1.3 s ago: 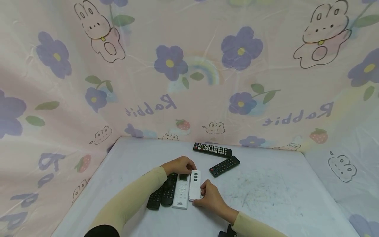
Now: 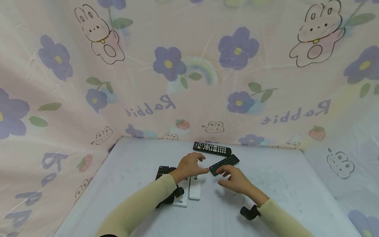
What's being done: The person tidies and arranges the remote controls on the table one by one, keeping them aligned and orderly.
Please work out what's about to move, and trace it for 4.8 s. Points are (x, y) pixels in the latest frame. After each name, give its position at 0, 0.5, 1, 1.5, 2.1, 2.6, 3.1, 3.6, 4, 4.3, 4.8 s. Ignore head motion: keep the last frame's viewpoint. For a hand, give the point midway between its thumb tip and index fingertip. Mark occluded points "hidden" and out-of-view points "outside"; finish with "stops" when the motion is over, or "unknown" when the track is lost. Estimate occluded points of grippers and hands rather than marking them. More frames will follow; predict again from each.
small black remote control: (224, 165) (223, 165) (224, 165) (225, 165) (224, 165) (225, 164) (224, 163) (222, 164) (221, 164) (220, 165) (218, 169)
left hand: (209, 165) (215, 169) (215, 171) (215, 172) (214, 174) (215, 174) (212, 172) (210, 168) (208, 163) stops
right hand: (219, 178) (230, 166) (236, 160) (236, 161) (236, 162) (235, 161) (235, 160) (235, 165) (235, 168) (232, 171) (229, 178)

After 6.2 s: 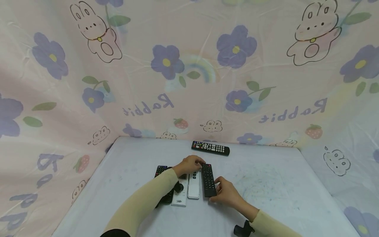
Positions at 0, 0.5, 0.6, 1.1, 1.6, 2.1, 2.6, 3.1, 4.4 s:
black remote with white buttons: (210, 148) (210, 148) (210, 148) (210, 148) (210, 148) (211, 148) (211, 148) (211, 149) (218, 159)
left hand: (205, 166) (205, 168) (205, 168) (198, 156) (194, 147) (195, 147) (196, 147) (195, 147) (202, 147)
right hand: (214, 194) (210, 195) (210, 195) (217, 179) (227, 152) (228, 152) (229, 152) (230, 152) (229, 171)

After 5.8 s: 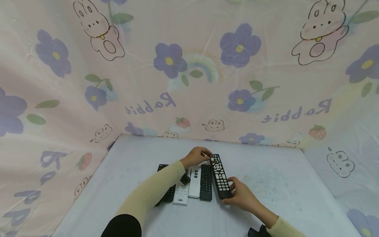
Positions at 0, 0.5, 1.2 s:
left hand: (213, 157) (215, 162) (216, 164)
right hand: (227, 193) (224, 199) (222, 200)

